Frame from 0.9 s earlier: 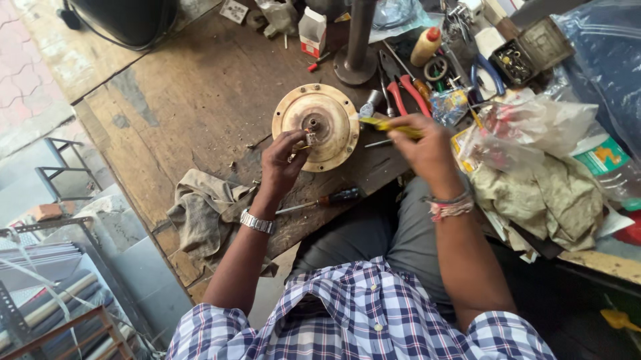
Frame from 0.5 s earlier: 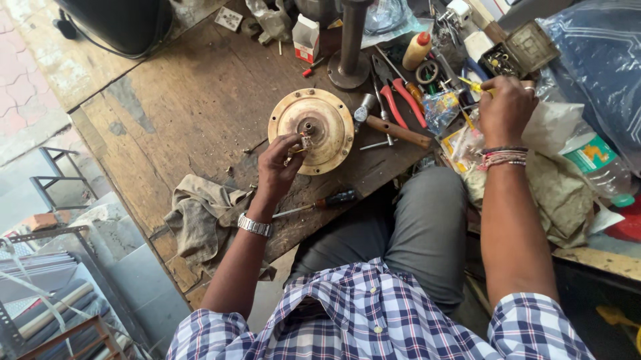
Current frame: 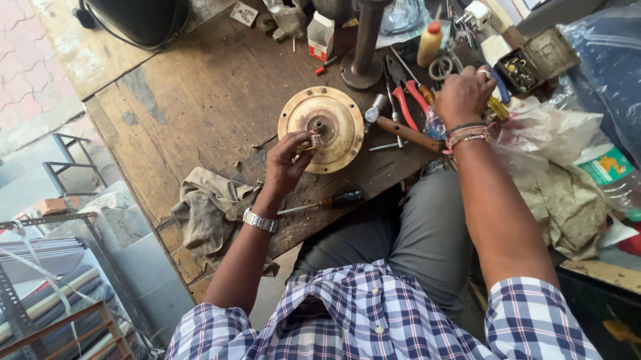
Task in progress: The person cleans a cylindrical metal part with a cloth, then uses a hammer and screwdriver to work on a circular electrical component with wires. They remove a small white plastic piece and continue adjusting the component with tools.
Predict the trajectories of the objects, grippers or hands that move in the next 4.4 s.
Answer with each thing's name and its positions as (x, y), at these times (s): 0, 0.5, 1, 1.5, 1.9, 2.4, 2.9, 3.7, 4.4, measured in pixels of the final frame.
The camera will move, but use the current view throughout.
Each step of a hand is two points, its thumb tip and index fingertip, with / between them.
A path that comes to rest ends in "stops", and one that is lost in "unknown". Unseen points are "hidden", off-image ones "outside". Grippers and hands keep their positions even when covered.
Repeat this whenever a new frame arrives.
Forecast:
green-handled screwdriver: hidden hidden hidden (418, 75) (349, 125) (339, 130) (337, 130) (324, 133) (324, 135)
right hand: (441, 88)/(449, 83) (433, 91)/(453, 81) (444, 89)/(454, 85) (423, 83)/(432, 73) (342, 126)/(360, 95) (328, 131)/(344, 105) (326, 131)/(343, 106) (319, 128)/(338, 125) (316, 127)/(320, 119)

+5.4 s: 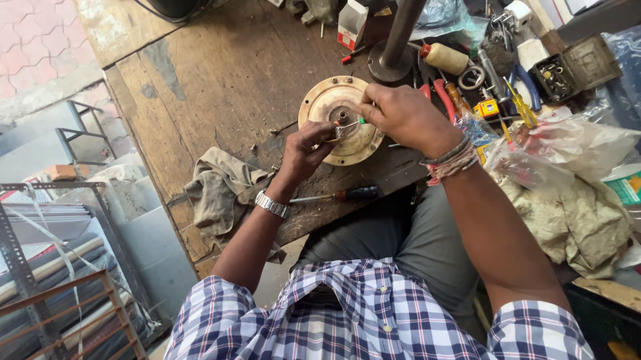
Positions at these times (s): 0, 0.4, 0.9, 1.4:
right hand: (360, 112)/(370, 104) (361, 126)/(364, 113) (363, 129)/(368, 117) (360, 138)/(356, 124)

